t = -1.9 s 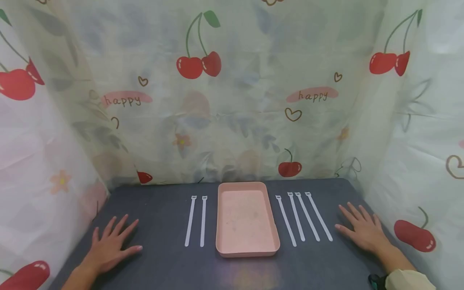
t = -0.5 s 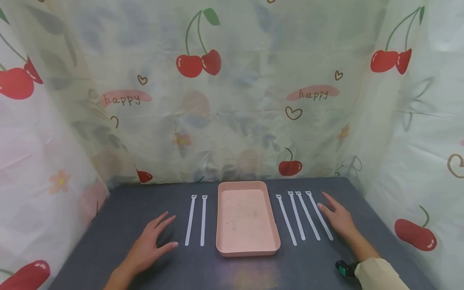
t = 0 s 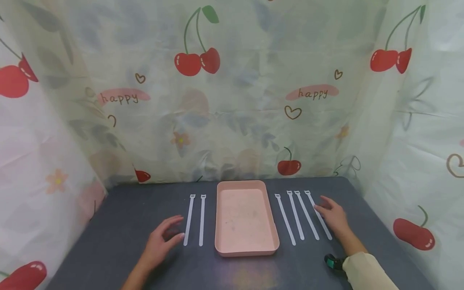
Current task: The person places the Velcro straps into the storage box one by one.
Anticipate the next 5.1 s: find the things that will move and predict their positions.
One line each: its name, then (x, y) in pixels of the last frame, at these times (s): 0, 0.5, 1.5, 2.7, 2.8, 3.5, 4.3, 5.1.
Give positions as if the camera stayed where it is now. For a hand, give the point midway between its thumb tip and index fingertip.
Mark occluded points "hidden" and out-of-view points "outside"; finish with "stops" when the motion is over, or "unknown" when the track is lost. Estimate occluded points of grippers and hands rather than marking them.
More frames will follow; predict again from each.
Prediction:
white Velcro strap: (318, 214) (318, 214) (317, 215) (318, 213) (316, 211) (296, 203) (276, 201) (254, 208)
left hand: (186, 223) (194, 220) (216, 225) stops
right hand: (316, 199) (315, 204) (313, 205) (308, 197) (306, 195) (291, 186) (272, 185) (251, 191)

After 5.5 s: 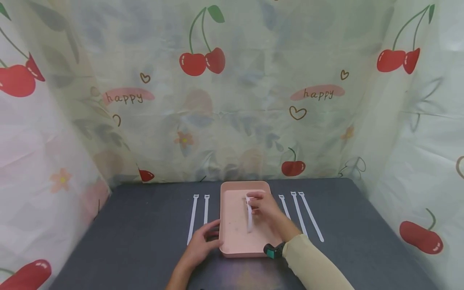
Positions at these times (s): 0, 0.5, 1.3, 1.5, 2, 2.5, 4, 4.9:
white Velcro strap: (249, 213) (246, 214) (245, 218) (244, 218) (242, 219) (235, 218) (225, 218) (225, 218)
right hand: (247, 196) (243, 199) (242, 207) (242, 208) (240, 209) (234, 208) (227, 204) (238, 199)

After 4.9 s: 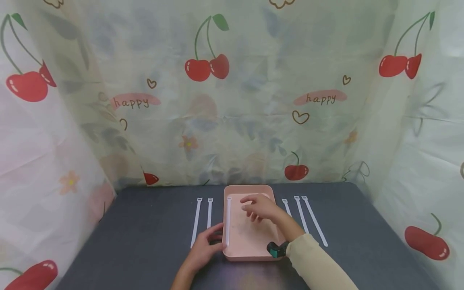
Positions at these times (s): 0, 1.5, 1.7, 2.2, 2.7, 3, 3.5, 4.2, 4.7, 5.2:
right hand: (241, 202) (284, 202) (289, 203) (298, 207) (306, 210) (308, 211) (310, 212) (309, 212) (307, 206) (301, 201)

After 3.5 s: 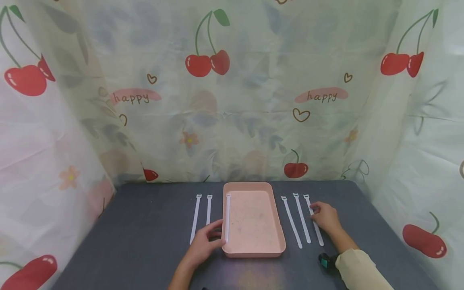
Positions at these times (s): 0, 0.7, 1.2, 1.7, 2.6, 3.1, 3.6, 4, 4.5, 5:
white Velcro strap: (315, 220) (316, 221) (316, 221) (310, 216) (282, 209) (268, 207) (254, 206) (248, 210) (248, 215) (249, 217)
right hand: (309, 210) (308, 209) (306, 204) (301, 199) (275, 190) (262, 187) (250, 187) (245, 191) (246, 196) (246, 201)

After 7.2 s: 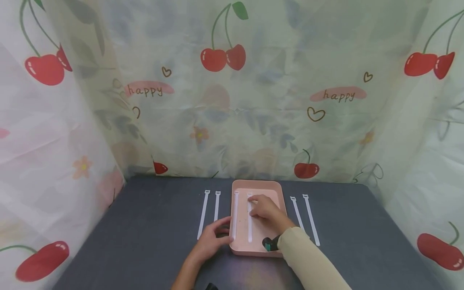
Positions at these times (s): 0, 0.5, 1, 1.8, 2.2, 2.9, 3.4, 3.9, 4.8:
right hand: (248, 204) (241, 203) (241, 202) (251, 199) (244, 205) (243, 204) (242, 205) (248, 198) (290, 193)

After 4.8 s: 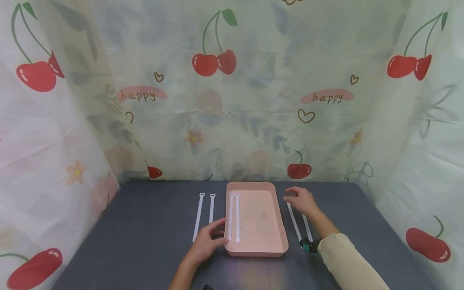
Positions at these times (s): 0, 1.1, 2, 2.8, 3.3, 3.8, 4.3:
right hand: (283, 193) (298, 207) (303, 207) (300, 207) (302, 210) (301, 210) (295, 203)

